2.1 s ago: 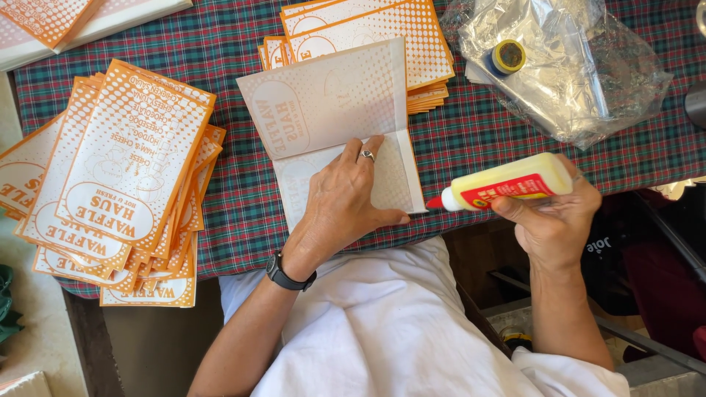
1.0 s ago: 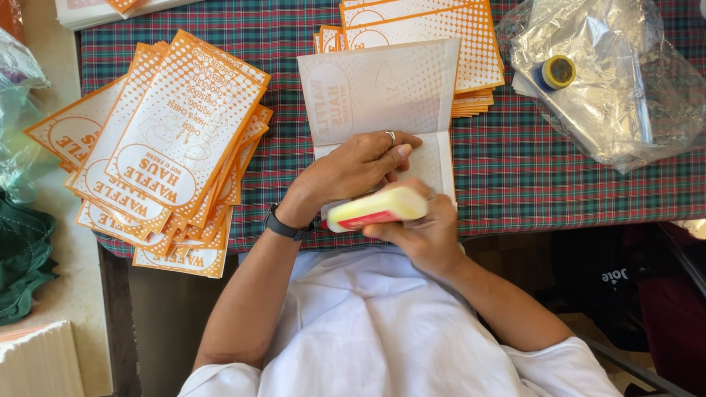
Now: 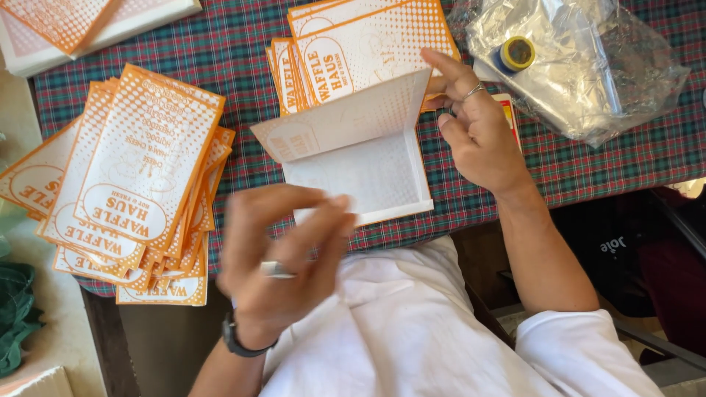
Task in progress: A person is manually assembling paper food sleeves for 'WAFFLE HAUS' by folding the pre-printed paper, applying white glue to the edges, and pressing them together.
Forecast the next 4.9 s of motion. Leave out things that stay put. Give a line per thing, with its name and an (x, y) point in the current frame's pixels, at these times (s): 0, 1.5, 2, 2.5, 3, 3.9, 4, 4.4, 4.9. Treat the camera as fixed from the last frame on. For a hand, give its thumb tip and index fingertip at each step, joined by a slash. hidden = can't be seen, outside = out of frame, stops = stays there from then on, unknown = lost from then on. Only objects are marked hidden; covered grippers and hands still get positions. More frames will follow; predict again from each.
orange and white paper sleeve: (351, 146) (366, 172) (370, 173) (389, 226) (365, 179) (347, 176) (346, 176) (341, 176) (342, 183)
left hand: (345, 214)/(342, 209) (334, 214)/(344, 201) (334, 204)/(333, 205) (317, 220)/(323, 207) (288, 202)/(295, 186) (395, 230)/(399, 221) (394, 217)/(396, 216) (351, 171)/(350, 142) (284, 172)/(267, 137)
right hand: (446, 116)/(428, 56) (426, 208)/(416, 206) (440, 192)/(430, 191) (466, 195)/(470, 185) (445, 198)/(439, 201) (423, 147)/(414, 114) (397, 177)/(397, 135) (386, 190)/(386, 145) (403, 152)/(398, 122)

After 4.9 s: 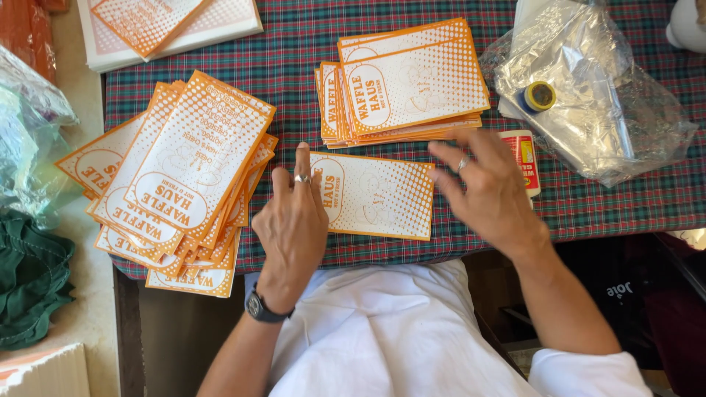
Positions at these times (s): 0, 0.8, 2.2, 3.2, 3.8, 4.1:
white glue bottle with red tip: (522, 165) (522, 165) (512, 172) (501, 133) (546, 198) (519, 202)
orange and white paper sleeve: (367, 196) (179, 102) (172, 122) stops
orange and white paper sleeve: (416, 84) (393, 192) (382, 158) (375, 152) stops
left hand: (316, 180)/(304, 146) (185, 157)/(181, 134) (432, 199)/(419, 150) (434, 244)/(417, 138) (434, 227)/(423, 142) (429, 222)/(421, 142)
right hand: (429, 173)/(427, 145) (426, 220)/(420, 193) (506, 178)/(535, 137) (487, 147)/(517, 127) (534, 211)/(559, 187) (505, 215)/(533, 197)

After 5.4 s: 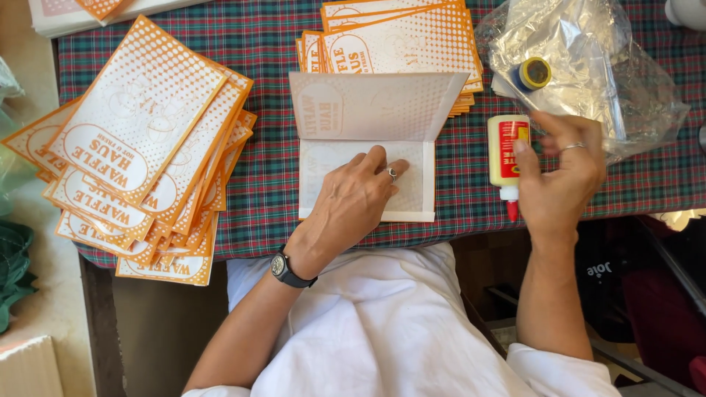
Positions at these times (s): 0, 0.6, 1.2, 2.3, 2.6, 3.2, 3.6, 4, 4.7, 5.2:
orange and white paper sleeve: (368, 141) (384, 173) (376, 176) (369, 173) (371, 172) (371, 171) (369, 173) stops
left hand: (390, 182)/(402, 167) (358, 232)/(365, 236) (341, 213)/(346, 194) (328, 210)/(338, 209) (327, 209)/(338, 204) (316, 203)/(331, 192) (326, 201)/(340, 197) (318, 213)/(322, 205) (307, 217)/(312, 197) (321, 206)/(317, 205)
right hand: (516, 142)/(529, 117) (470, 172)/(452, 169) (422, 215)/(416, 212) (432, 212)/(428, 208) (430, 210)/(427, 211) (432, 206)/(426, 210) (428, 199)/(427, 195) (423, 199)/(424, 192) (422, 198)/(423, 191) (428, 181)/(417, 168)

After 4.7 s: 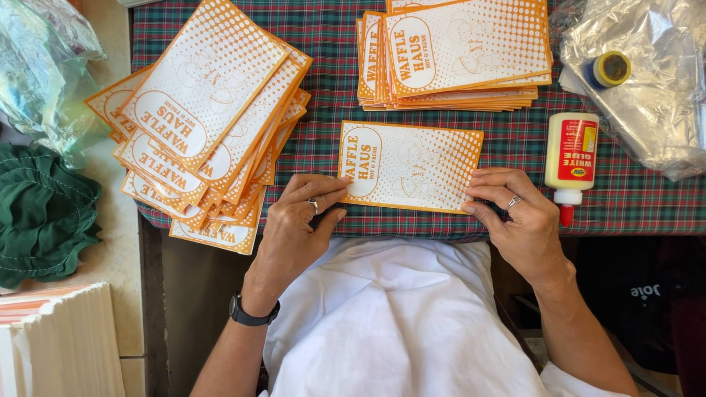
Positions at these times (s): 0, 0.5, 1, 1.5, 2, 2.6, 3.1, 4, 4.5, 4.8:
white glue bottle with red tip: (571, 157) (571, 157) (571, 157) (571, 157) (571, 157) (571, 157) (571, 157) (586, 155) (545, 155) (543, 115)
orange and white paper sleeve: (409, 167) (407, 171) (406, 170) (398, 171) (405, 176) (224, 88) (213, 82) stops
orange and white paper sleeve: (468, 44) (468, 44) (468, 44) (468, 44) (458, 53) (427, 171) (413, 165) (395, 124) stops
left hand: (342, 208)/(350, 188) (358, 199)/(355, 197) (369, 185)/(377, 173) (358, 148)/(347, 123) (412, 244)/(403, 176) (202, 95)/(167, 42) (406, 209)/(409, 176) (445, 187)/(444, 124) (441, 207)/(443, 121) (437, 217)/(443, 120)
right hand: (464, 199)/(466, 192) (475, 184)/(464, 168) (444, 203)/(469, 139) (441, 205)/(464, 138) (496, 103)/(477, 64) (459, 205)/(461, 176) (501, 199)/(496, 183) (567, 163)/(594, 136) (532, 162)/(566, 140) (530, 126)/(567, 105)

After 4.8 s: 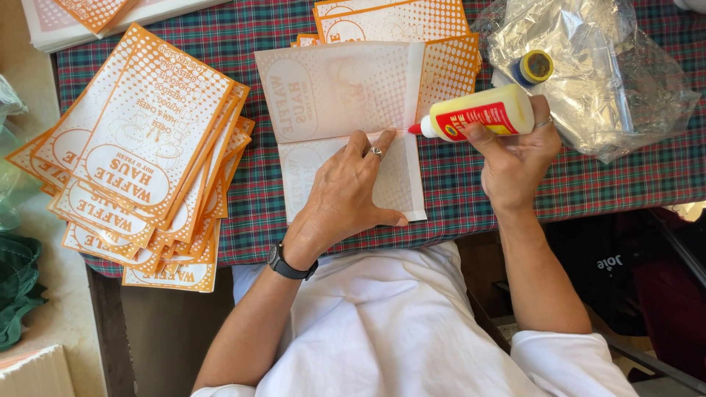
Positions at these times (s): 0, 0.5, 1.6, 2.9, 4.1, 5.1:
white glue bottle with red tip: (478, 117) (494, 190) (336, 220) (501, 133) stops
orange and white paper sleeve: (345, 135) (346, 134) (347, 139) (351, 144) (349, 172) (355, 172)
left hand: (399, 224)/(390, 130) (400, 230)/(392, 130) (370, 129)/(374, 168) (368, 238)/(371, 229) (316, 213)/(324, 201) (309, 214)/(315, 200)
right hand: (470, 127)/(500, 105) (491, 199)/(512, 177) (335, 232)/(350, 203) (459, 132)/(436, 126) (409, 206)/(402, 204) (412, 205)/(405, 206)

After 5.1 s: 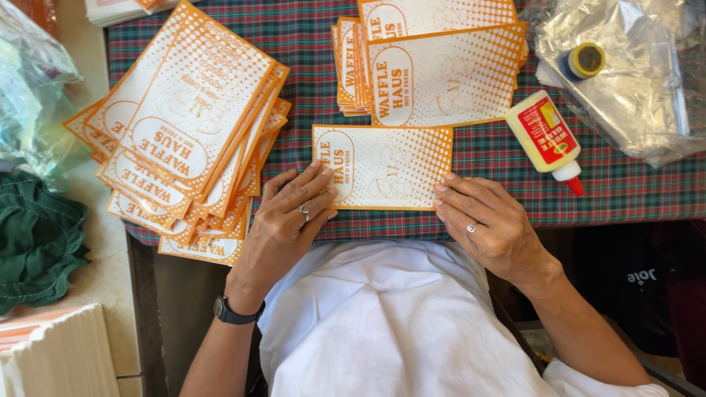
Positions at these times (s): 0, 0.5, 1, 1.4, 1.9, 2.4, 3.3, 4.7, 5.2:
orange and white paper sleeve: (382, 168) (382, 164) (376, 165) (379, 166) (375, 172) (372, 174) (371, 175) (184, 110) (184, 110)
orange and white paper sleeve: (445, 76) (445, 76) (445, 76) (445, 76) (445, 76) (445, 76) (445, 76) (385, 150) (379, 162)
left hand: (333, 207)/(340, 193) (321, 205)/(331, 190) (327, 200)/(326, 191) (323, 194)/(325, 185) (350, 190)/(362, 182) (332, 210)/(315, 219) (334, 179)/(296, 131) (415, 194)/(417, 161) (397, 185)/(401, 211)
right hand: (439, 205)/(432, 205) (438, 204)/(430, 204) (448, 210)/(439, 204) (438, 203)/(437, 201) (439, 216)/(425, 164) (437, 216)/(431, 139) (433, 216)/(428, 140) (448, 163)/(453, 119) (475, 185)/(478, 150)

